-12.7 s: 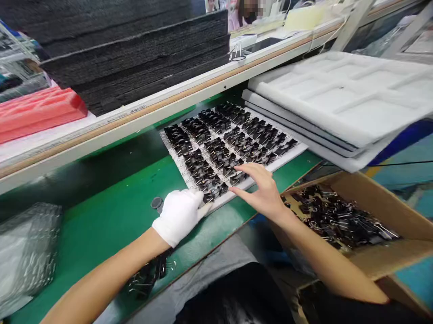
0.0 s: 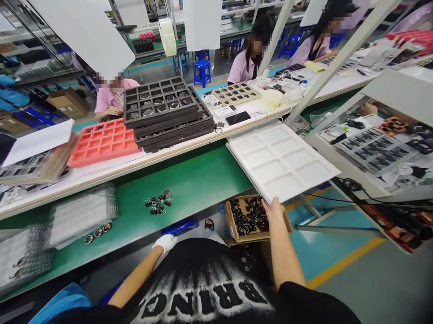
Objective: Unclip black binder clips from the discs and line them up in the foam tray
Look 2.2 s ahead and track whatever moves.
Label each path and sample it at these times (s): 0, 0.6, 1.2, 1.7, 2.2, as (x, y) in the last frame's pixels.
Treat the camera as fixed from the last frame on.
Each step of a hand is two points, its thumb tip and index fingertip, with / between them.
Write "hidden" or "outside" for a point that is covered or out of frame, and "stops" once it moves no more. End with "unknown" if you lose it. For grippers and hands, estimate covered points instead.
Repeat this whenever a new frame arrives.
white foam compartment tray: (281, 160) (238, 204) (202, 180) (205, 173) (209, 173)
right hand: (272, 193)/(272, 195) (272, 252)/(275, 245) (236, 204)/(237, 204) unknown

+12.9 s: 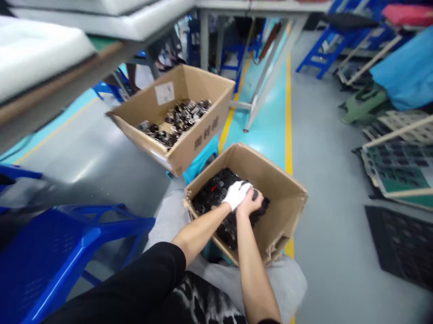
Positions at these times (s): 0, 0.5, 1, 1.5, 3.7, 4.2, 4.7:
handful of black discs: (252, 194) (223, 134) hidden outside hidden hidden hidden
left hand: (249, 185)/(252, 188) (224, 122)/(232, 126) unknown
right hand: (252, 189)/(252, 189) (220, 121)/(213, 96) unknown

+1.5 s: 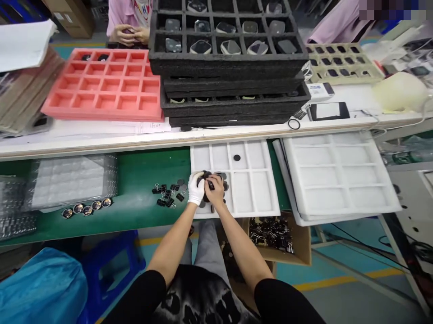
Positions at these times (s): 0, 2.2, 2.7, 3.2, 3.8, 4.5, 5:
handful of black binder clips: hidden hidden hidden (264, 230) (298, 242) (254, 190) (172, 188)
left hand: (202, 177)/(204, 173) (264, 213)/(256, 205) (265, 219)/(257, 213) (276, 224)/(272, 223) (306, 231)/(301, 231) unknown

